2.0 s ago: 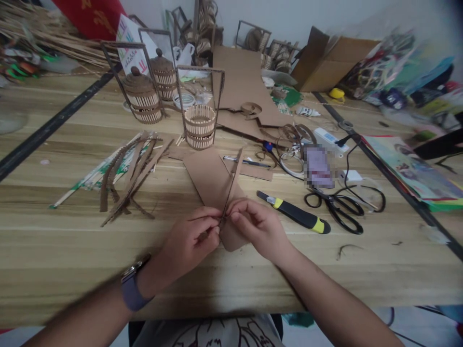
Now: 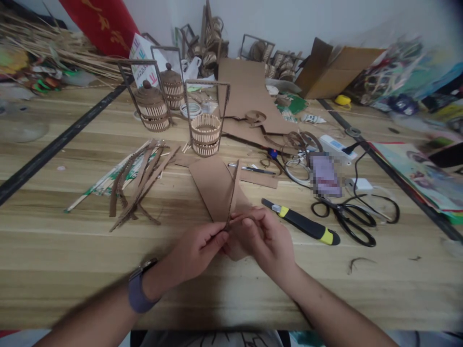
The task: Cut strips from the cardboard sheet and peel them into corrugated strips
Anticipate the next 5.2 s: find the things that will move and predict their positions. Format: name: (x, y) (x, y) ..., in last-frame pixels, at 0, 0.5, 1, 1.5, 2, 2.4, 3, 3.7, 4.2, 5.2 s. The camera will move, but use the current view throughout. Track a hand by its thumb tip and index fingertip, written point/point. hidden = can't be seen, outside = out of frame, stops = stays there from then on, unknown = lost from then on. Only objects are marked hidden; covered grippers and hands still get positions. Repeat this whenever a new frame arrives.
narrow cardboard strip: (231, 209) (230, 210) (227, 213) (229, 215) (228, 217) (226, 212) (212, 231) (228, 217) (225, 218) (230, 223)
thin curled brown paper layer: (248, 213) (245, 216) (241, 220) (250, 217) (251, 221) (248, 222) (220, 199) (258, 214) (262, 231) (264, 206)
left hand: (232, 233)/(235, 244) (233, 231)/(238, 237) (234, 231)/(238, 235) (233, 235)/(237, 242) (235, 235)/(238, 243) (234, 232)/(238, 236) (229, 226)/(219, 238) (234, 236)/(235, 248) (234, 233)/(237, 241) (233, 238)/(236, 250)
right hand: (243, 221)/(238, 226) (232, 230)/(228, 231) (230, 233)/(228, 234) (242, 222)/(237, 223) (236, 227)/(229, 228) (235, 228)/(228, 228) (212, 217)/(222, 226) (241, 220)/(234, 224) (236, 230)/(229, 231) (243, 223)/(239, 228)

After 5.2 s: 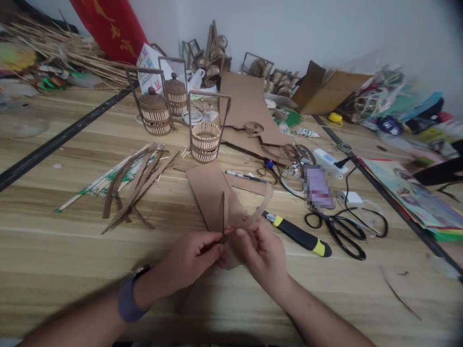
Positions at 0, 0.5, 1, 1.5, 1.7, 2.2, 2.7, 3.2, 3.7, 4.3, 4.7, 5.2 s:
narrow cardboard strip: (224, 229) (220, 227) (219, 231) (223, 236) (219, 233) (222, 236) (222, 237) (219, 233) (218, 231) (208, 247) (206, 254) (203, 258)
thin curled brown paper layer: (259, 214) (250, 217) (253, 220) (260, 219) (254, 227) (263, 229) (265, 223) (258, 225) (256, 221) (260, 221) (265, 220) (269, 217)
left hand: (227, 246)/(230, 258) (228, 239)/(230, 246) (228, 241)/(230, 248) (229, 247)/(228, 260) (228, 240)/(230, 248) (230, 245)/(231, 256) (228, 245)/(231, 258) (226, 241)/(231, 249) (226, 239)/(230, 246) (226, 238)/(231, 243) (227, 243)/(230, 249) (227, 242)/(230, 252)
right hand: (237, 230)/(233, 235) (227, 240)/(223, 238) (230, 241)/(226, 240) (239, 234)/(232, 233) (226, 245)/(222, 243) (238, 237)/(232, 237) (236, 236)/(229, 235) (229, 240)/(224, 238) (227, 243)/(222, 239) (226, 242)/(222, 237) (237, 233)/(232, 231) (237, 232)/(230, 229)

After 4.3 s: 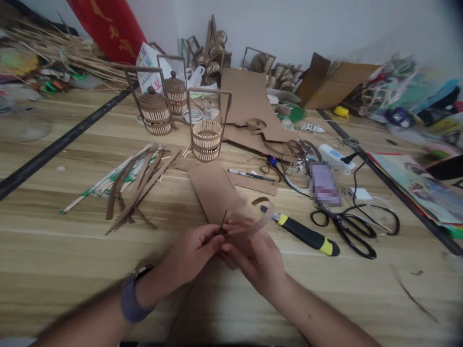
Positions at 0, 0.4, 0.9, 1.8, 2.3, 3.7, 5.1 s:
narrow cardboard strip: (211, 248) (209, 254) (207, 259) (202, 274) (194, 281) (182, 293) (175, 298)
thin curled brown paper layer: (264, 220) (269, 219) (274, 216) (259, 213) (250, 217) (257, 210) (260, 211)
left hand: (229, 238)/(234, 243) (230, 243)/(233, 249) (230, 242)/(233, 252) (227, 243)/(227, 251) (222, 243)/(220, 254) (221, 241)/(221, 254) (219, 237)/(222, 236)
right hand: (229, 242)/(225, 237) (240, 233)/(235, 231) (240, 232)/(233, 229) (233, 232)/(233, 230) (227, 244)/(224, 246) (230, 234)/(232, 230) (232, 229)/(237, 226)

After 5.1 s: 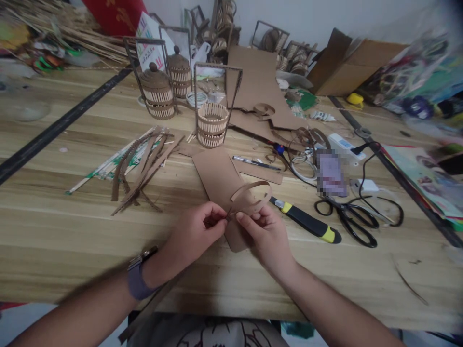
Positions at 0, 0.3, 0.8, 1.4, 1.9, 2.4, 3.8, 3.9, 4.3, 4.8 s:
narrow cardboard strip: (181, 275) (181, 274) (171, 285) (169, 284) (186, 270) (183, 275) (193, 243) (191, 242) (203, 219) (207, 212)
thin curled brown paper layer: (266, 198) (267, 200) (262, 201) (261, 199) (261, 195) (274, 203) (342, 124) (330, 135) hidden hidden
left hand: (224, 221)/(226, 221) (226, 224)/(228, 231) (223, 228)/(220, 238) (221, 229)/(221, 236) (231, 224)/(232, 230) (227, 219)/(231, 226) (214, 198)/(212, 207) (208, 191)/(208, 200) (217, 159)/(218, 164) (179, 163)/(183, 165)
right hand: (237, 214)/(242, 212) (235, 219)/(236, 218) (233, 221)/(234, 222) (231, 222)/(234, 222) (235, 216)/(238, 214) (236, 222)/(231, 223) (330, 146)/(337, 136) (303, 155)/(305, 149) (189, 235)/(195, 248) (199, 217)/(206, 234)

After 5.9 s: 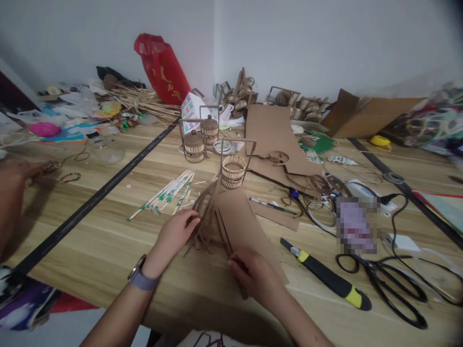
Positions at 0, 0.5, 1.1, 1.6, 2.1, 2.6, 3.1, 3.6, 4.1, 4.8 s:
narrow cardboard strip: (227, 246) (226, 231) stops
ridged corrugated strip: (198, 204) (196, 205) (184, 199) (187, 187) (253, 217) (283, 321) (213, 290) (220, 286) (223, 295) (226, 291)
left hand: (197, 218)/(199, 218) (199, 219)/(194, 226) (182, 207)/(180, 213) (198, 202)/(193, 212) (251, 228)/(242, 244) unknown
right hand: (231, 260)/(229, 271) (230, 264)/(225, 266) (203, 258)/(205, 244) (219, 254)/(218, 235) (275, 313)/(263, 304) (295, 267)/(273, 259) (240, 247)/(230, 247) (248, 248)/(241, 245) (252, 261)/(246, 267) (251, 256)/(244, 265)

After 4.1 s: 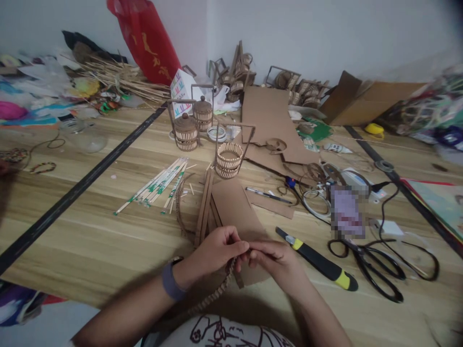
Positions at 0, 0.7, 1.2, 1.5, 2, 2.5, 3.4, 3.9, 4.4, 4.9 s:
ridged corrugated strip: (219, 292) (219, 289) (219, 287) (218, 287) (217, 292) (216, 295) (217, 293) (205, 284) (207, 286) (209, 287)
left hand: (255, 244)/(240, 249) (253, 243)/(239, 254) (249, 245)/(243, 252) (248, 247)/(245, 251) (247, 250)/(244, 255) (248, 251)/(244, 258) (247, 255)/(246, 256) (246, 256)/(243, 263) (244, 252)/(239, 255) (249, 249)/(242, 250)
right hand: (248, 253)/(242, 258) (248, 247)/(240, 255) (248, 245)/(242, 253) (246, 246)/(241, 250) (244, 250)/(242, 253) (242, 253)/(244, 258) (242, 250)/(244, 254) (240, 254)/(249, 262) (245, 254)/(238, 249) (250, 249)/(238, 238)

